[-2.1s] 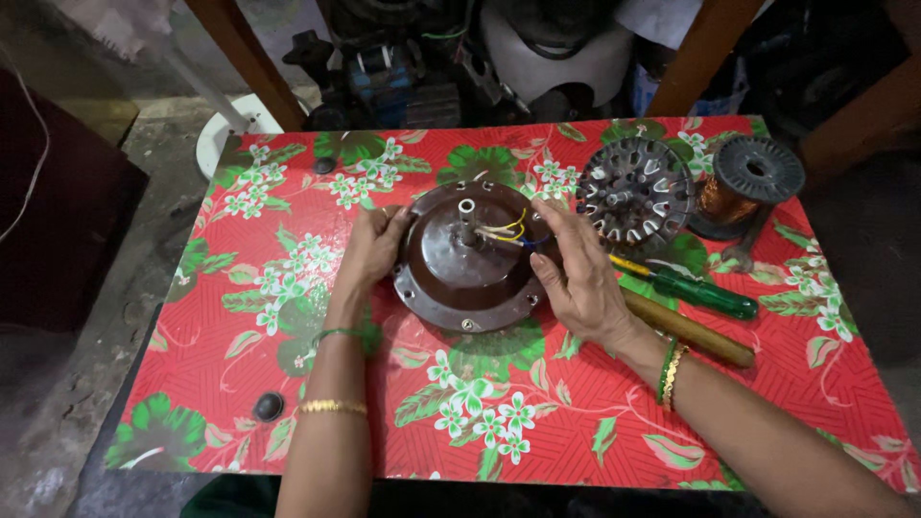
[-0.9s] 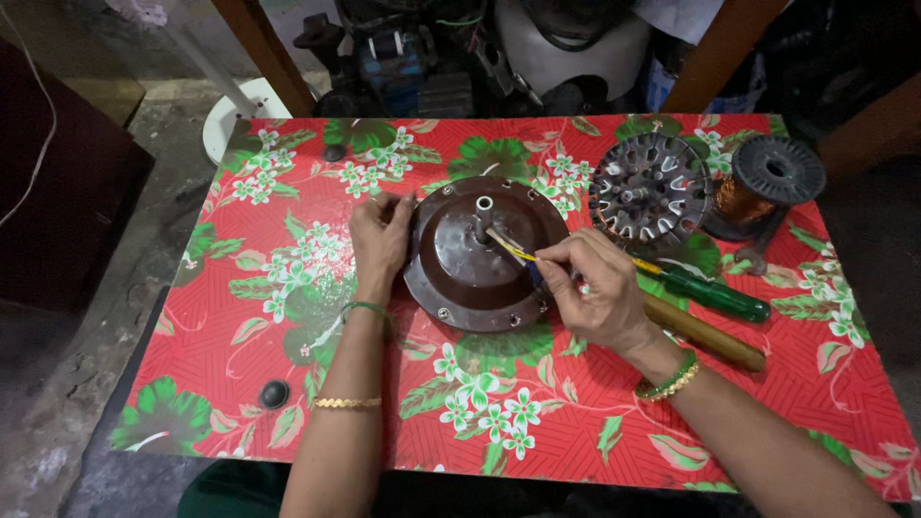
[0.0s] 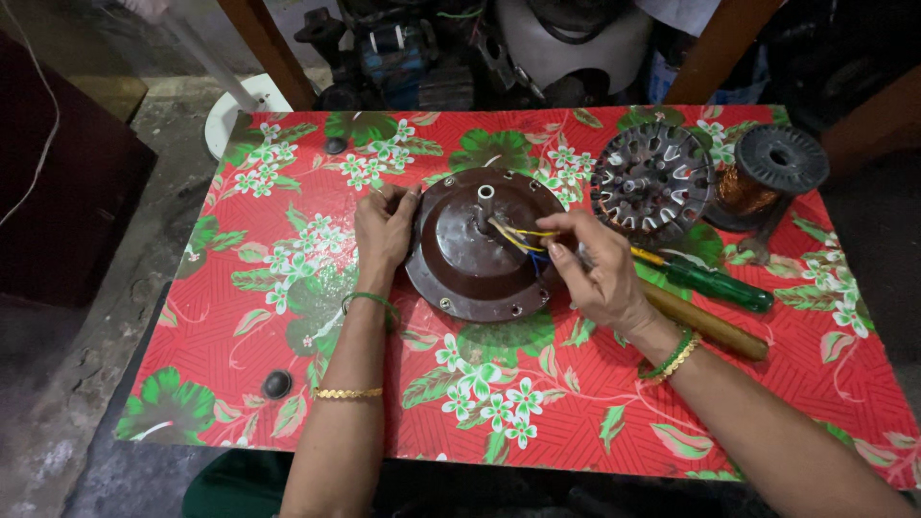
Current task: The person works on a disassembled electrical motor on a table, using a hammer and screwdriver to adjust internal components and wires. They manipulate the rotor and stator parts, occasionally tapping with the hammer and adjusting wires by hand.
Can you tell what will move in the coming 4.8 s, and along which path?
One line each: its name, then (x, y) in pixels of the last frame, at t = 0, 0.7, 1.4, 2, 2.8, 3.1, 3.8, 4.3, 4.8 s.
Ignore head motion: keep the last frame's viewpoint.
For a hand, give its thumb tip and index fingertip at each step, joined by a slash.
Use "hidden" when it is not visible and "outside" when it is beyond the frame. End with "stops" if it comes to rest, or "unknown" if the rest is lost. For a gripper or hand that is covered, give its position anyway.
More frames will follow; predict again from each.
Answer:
brown domed motor housing with wires: (486, 245) (485, 246) (485, 246) (475, 240) (357, 192) stops
round slotted stator with shaft: (652, 178) (652, 178) (652, 178) (652, 178) (647, 182) (647, 174) (548, 202) (540, 219) (532, 211)
green-handled screwdriver: (648, 258) (648, 258) (648, 258) (648, 258) (648, 258) (648, 258) (618, 266) stops
wooden-handled hammer: (666, 305) (666, 305) (666, 305) (666, 305) (666, 305) (666, 305) (661, 277) (651, 279) (651, 279)
left hand: (416, 190)/(410, 200) (416, 190)/(410, 201) (418, 186)/(414, 197) (407, 189)/(400, 214) (277, 195)/(291, 228) (261, 189)/(237, 195) (508, 285)/(510, 264) (549, 302)/(533, 163) (539, 282)/(525, 186)
right hand: (555, 245)/(548, 224) (522, 275)/(533, 234) (561, 250)/(560, 227) (576, 215)/(568, 209) (654, 166)/(704, 121) (662, 143)/(681, 144) (554, 184)/(584, 167) (564, 226)/(552, 209) (589, 220)/(584, 221)

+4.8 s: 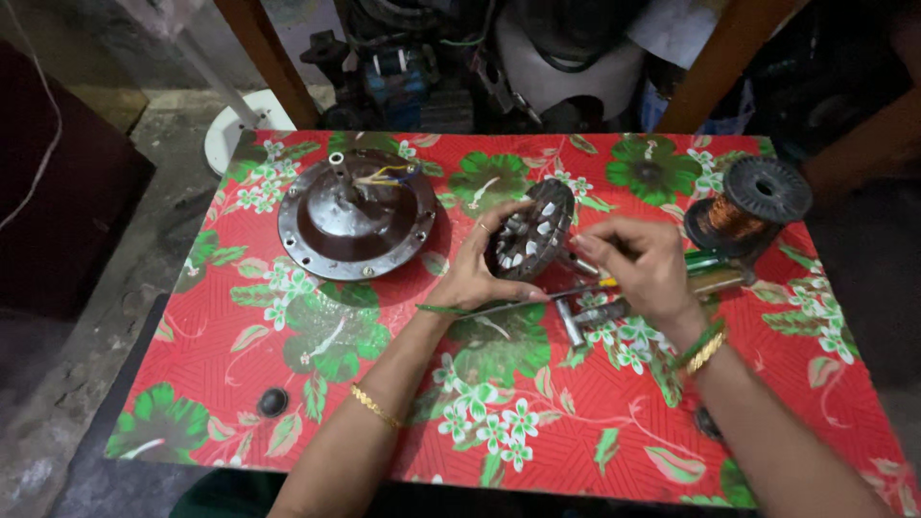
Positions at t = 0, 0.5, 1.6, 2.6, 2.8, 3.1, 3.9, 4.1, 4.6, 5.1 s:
left hand: (538, 302)/(523, 207) (552, 284)/(506, 220) (542, 299)/(501, 193) (548, 288)/(494, 195) (549, 291)/(494, 192) (546, 292)/(493, 189) stops
right hand: (586, 241)/(582, 242) (593, 240)/(601, 249) (557, 238)/(559, 251) (623, 256)/(626, 259) (592, 255)/(597, 247) (544, 282)/(552, 277) (554, 311)/(550, 309) (595, 319)/(591, 317) (612, 217)/(626, 191) (562, 240)/(559, 243)

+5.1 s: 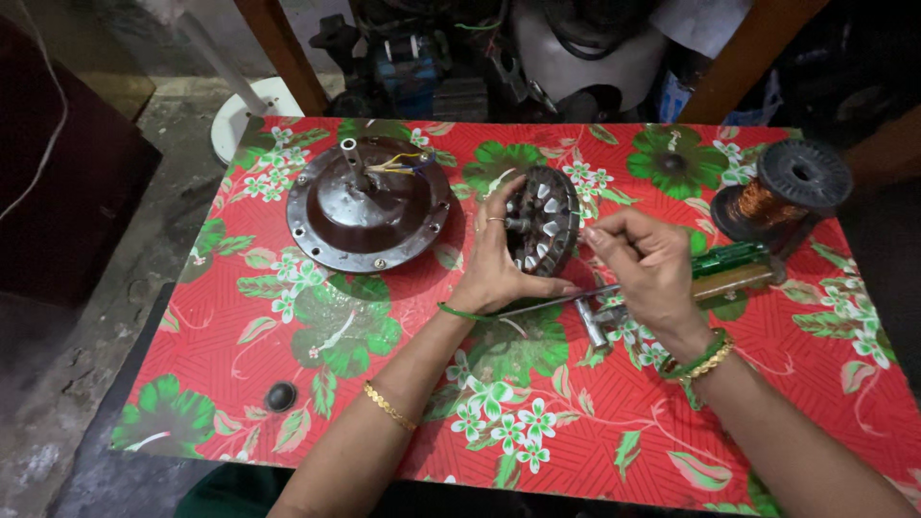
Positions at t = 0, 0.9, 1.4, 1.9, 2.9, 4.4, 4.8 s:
right hand: (593, 234)/(590, 237) (596, 241)/(598, 245) (581, 262)/(580, 262) (678, 211)/(681, 212) (581, 269)/(584, 273) (701, 226)/(694, 228) (624, 232)/(628, 148)

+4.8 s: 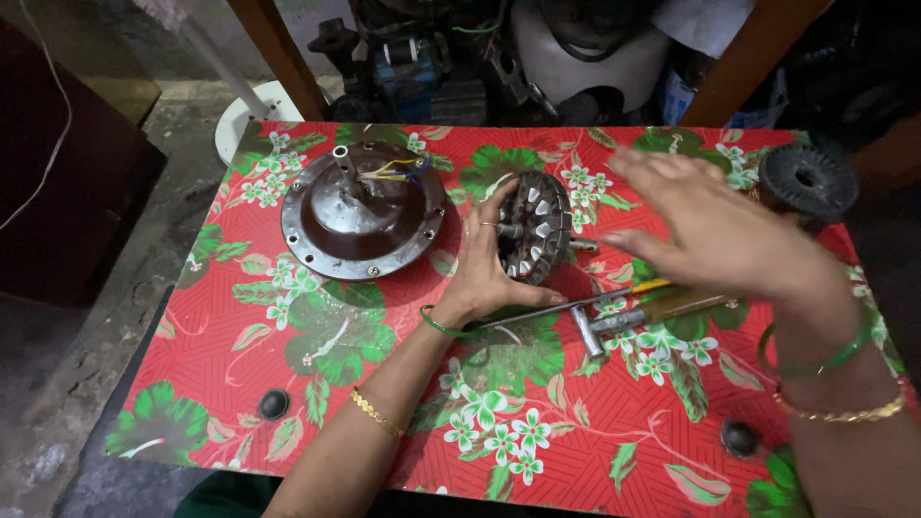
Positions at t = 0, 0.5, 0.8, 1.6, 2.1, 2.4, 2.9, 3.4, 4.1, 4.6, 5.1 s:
right hand: (616, 238)/(619, 153) (575, 234)/(569, 174) (585, 225)/(602, 230) (655, 302)/(637, 296) (648, 169)/(645, 149) (591, 243)/(596, 245) (622, 307)/(622, 309) (663, 190)/(673, 129) (575, 209)/(592, 228) (657, 253)/(653, 234) (581, 242)/(589, 186)

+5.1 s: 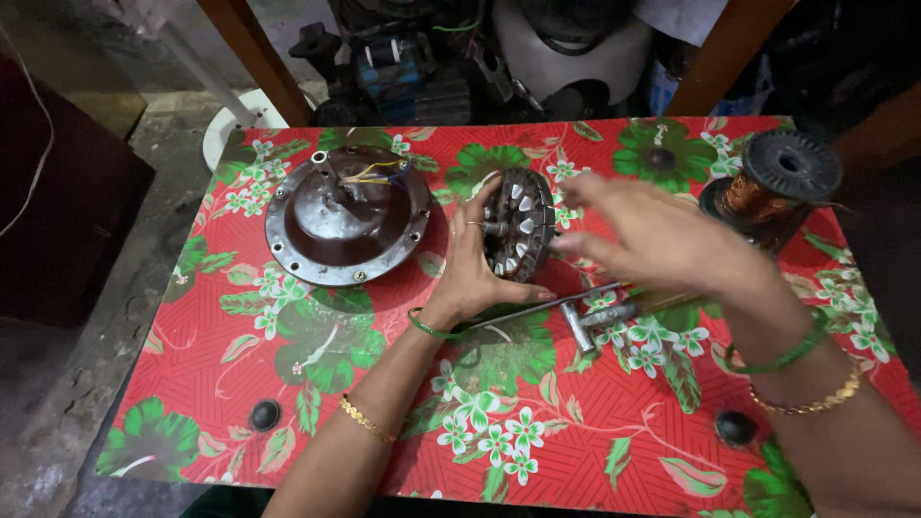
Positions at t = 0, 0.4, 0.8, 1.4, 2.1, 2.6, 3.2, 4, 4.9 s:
left hand: (545, 301)/(493, 177) (547, 303)/(493, 180) (548, 299)/(494, 177) (546, 302)/(492, 180) (545, 300)/(488, 177) (546, 273)/(483, 174) (548, 271)/(481, 221) (535, 283)/(496, 188) (536, 284)/(501, 192)
right hand: (563, 239)/(570, 182) (562, 228)/(566, 229) (570, 277)/(566, 274) (578, 231)/(578, 185) (625, 274)/(615, 268) (592, 227)/(593, 156) (532, 255)/(519, 224) (562, 261)/(555, 257) (660, 165)/(659, 150)

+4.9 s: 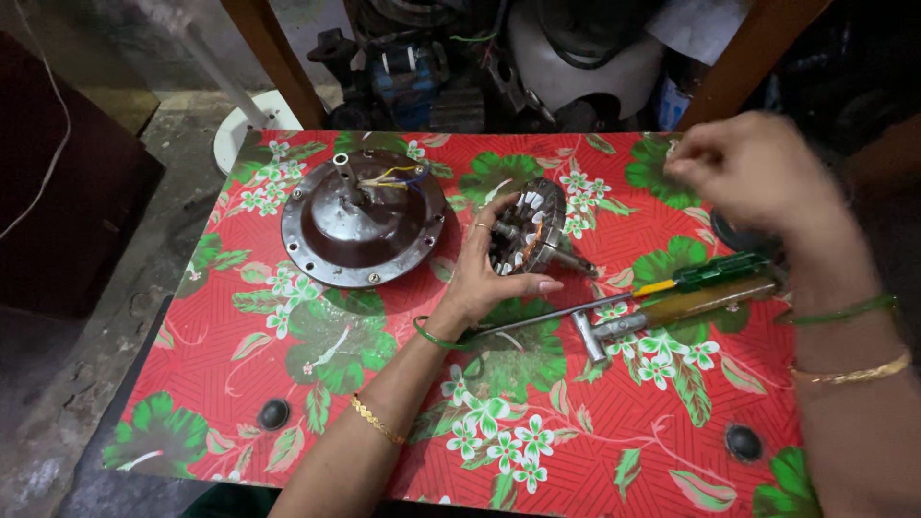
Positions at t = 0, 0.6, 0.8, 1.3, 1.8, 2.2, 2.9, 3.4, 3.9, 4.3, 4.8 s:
right hand: (677, 174)/(676, 159) (582, 251)/(583, 247) (580, 207)/(584, 218) (636, 166)/(638, 142) (574, 246)/(578, 244) (662, 178)/(671, 172) (568, 223)/(573, 231) (633, 181)/(636, 165) (570, 243)/(567, 241) (686, 159)/(695, 148) (572, 252)/(576, 247)

